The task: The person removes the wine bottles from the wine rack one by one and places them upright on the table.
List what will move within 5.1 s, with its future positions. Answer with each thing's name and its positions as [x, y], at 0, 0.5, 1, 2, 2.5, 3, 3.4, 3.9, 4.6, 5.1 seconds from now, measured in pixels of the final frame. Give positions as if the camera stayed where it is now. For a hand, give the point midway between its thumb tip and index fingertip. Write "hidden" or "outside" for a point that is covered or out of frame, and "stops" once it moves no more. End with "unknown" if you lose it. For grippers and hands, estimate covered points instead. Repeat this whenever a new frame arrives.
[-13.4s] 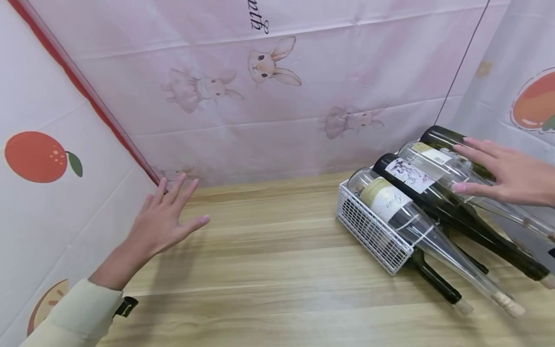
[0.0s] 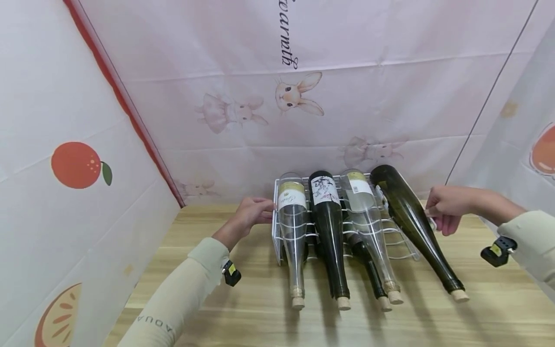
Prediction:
right hand: [426, 220] [425, 220] [425, 219] [427, 218] [426, 218] [425, 219] [426, 216] [420, 193] [402, 204] [391, 209]

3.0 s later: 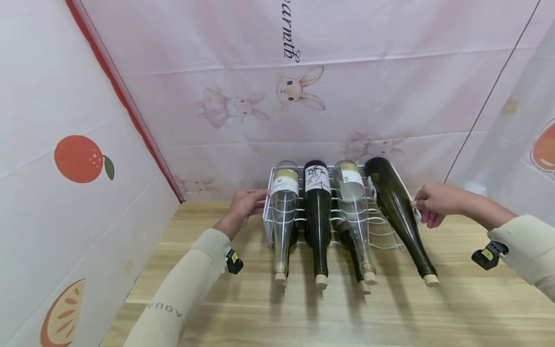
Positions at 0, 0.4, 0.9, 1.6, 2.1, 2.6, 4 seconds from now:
right hand: [409, 212] [410, 209] [407, 187] [388, 196] [376, 200] stops

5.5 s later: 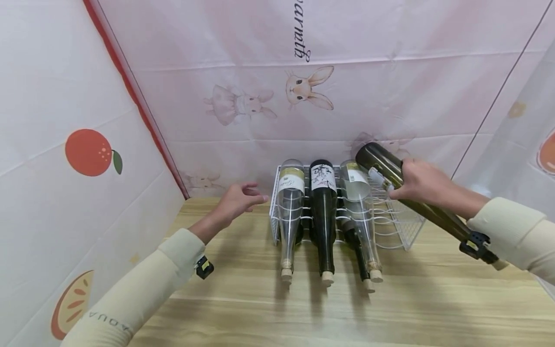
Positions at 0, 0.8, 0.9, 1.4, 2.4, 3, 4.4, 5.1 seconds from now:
olive green corked wine bottle: [416, 194] [408, 177] [407, 175] [404, 171] [380, 172] [376, 175] [368, 177] [362, 164]
left hand: [259, 191] [263, 190] [266, 189] [275, 187] [299, 179] [316, 177] [321, 180] [309, 178]
right hand: [391, 188] [386, 172] [384, 170] [376, 168] [353, 171] [340, 176] [327, 176] [327, 172]

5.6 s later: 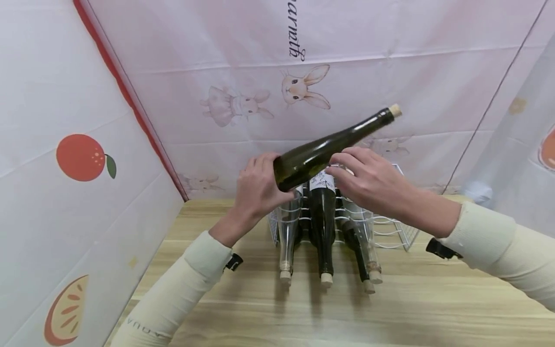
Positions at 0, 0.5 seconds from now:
olive green corked wine bottle: [328, 151] [295, 143]
left hand: [282, 174] [263, 169]

